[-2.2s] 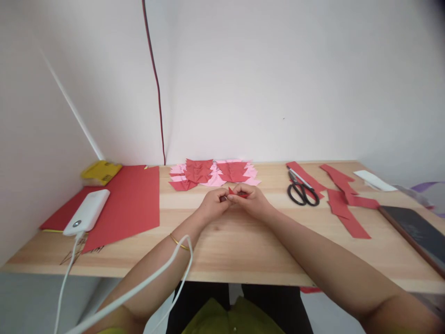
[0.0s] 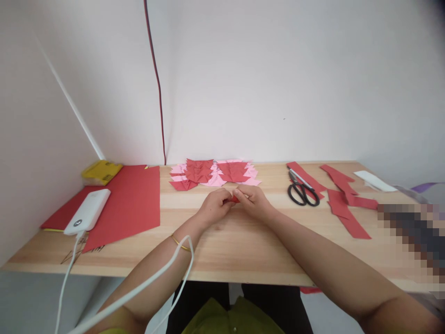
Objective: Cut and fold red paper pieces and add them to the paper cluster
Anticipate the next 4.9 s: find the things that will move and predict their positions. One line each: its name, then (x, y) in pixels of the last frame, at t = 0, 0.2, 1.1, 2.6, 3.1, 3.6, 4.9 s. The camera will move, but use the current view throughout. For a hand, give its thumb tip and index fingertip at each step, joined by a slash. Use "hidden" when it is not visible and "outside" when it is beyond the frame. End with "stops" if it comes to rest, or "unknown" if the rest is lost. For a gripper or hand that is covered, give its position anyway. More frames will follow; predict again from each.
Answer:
small folded red paper piece: (234, 199) (233, 195) (229, 191) (228, 190) (228, 190) (229, 192) (231, 187)
left hand: (231, 203)/(232, 205) (232, 201)/(231, 205) (235, 197)/(236, 196) (233, 195)/(230, 198) (234, 196)/(231, 197) (233, 199)/(232, 202) (234, 195)/(229, 200)
right hand: (234, 191)/(237, 203) (230, 196)/(233, 200) (236, 188)/(235, 198) (234, 189)/(232, 195) (234, 189)/(233, 195) (232, 191)/(234, 198) (232, 192)/(232, 194)

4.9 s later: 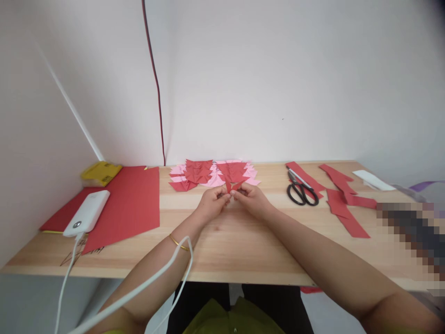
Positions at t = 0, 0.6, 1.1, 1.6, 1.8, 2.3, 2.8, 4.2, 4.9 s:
right hand: (232, 192)/(232, 194) (229, 198)/(227, 202) (229, 199)/(228, 205) (230, 195)/(229, 203) (230, 195)/(230, 204) (233, 194)/(229, 203) (239, 186)/(240, 201) (232, 192)/(234, 197) (230, 193)/(229, 189)

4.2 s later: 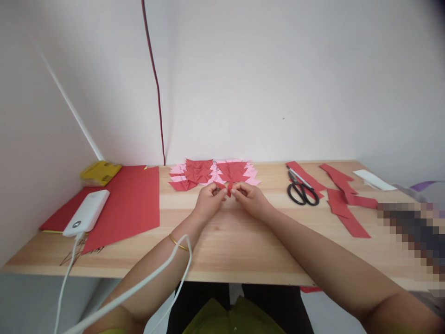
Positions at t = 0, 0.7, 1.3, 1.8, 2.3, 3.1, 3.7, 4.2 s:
small folded red paper piece: (228, 189) (228, 190) (228, 190) (227, 195) (226, 198) (229, 199) (228, 197) (229, 193)
left hand: (229, 189)/(226, 193) (230, 194)/(229, 197) (231, 193)/(229, 193) (230, 193)/(229, 195) (228, 189)/(228, 196) (232, 193)/(231, 201) (231, 191)/(231, 195) (237, 198)/(231, 194)
right hand: (232, 192)/(235, 197) (230, 193)/(229, 189) (232, 193)/(233, 193) (234, 195)/(229, 196) (234, 195)/(228, 199) (230, 193)/(232, 200) (232, 193)/(240, 202) (236, 190)/(242, 199)

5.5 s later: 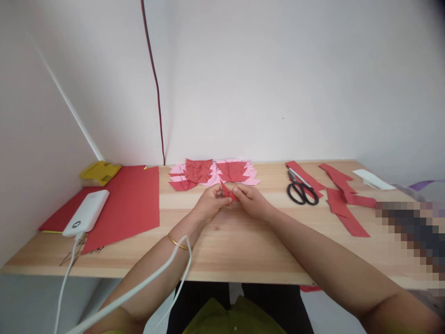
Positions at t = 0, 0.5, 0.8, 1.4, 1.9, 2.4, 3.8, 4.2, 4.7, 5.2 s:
left hand: (235, 200)/(231, 193) (231, 191)/(229, 194) (233, 193)/(230, 198) (233, 195)/(232, 198) (231, 191)/(230, 195) (231, 195)/(230, 197) (227, 188)/(223, 190) (231, 192)/(228, 193) stops
right hand: (234, 189)/(236, 199) (233, 195)/(231, 198) (234, 198)/(235, 200) (232, 197)/(236, 199) (235, 196)/(233, 197) (233, 197)/(236, 199) (233, 199)/(225, 192) (235, 196)/(231, 196) (235, 196)/(233, 197) (232, 194)/(231, 195)

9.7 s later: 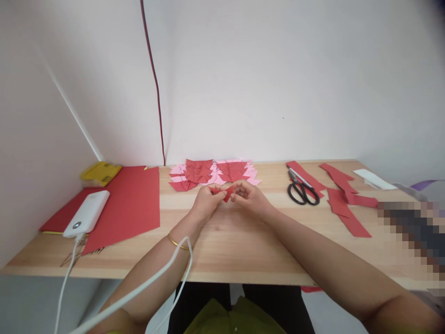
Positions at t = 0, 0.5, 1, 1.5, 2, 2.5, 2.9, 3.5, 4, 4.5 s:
right hand: (231, 196)/(231, 191) (231, 195)/(235, 195) (232, 196)/(235, 197) (233, 193)/(233, 195) (233, 194)/(233, 200) (232, 194)/(233, 197) (233, 193)/(234, 195) (235, 195)/(235, 197) (234, 196)/(234, 198) (231, 199)/(237, 200)

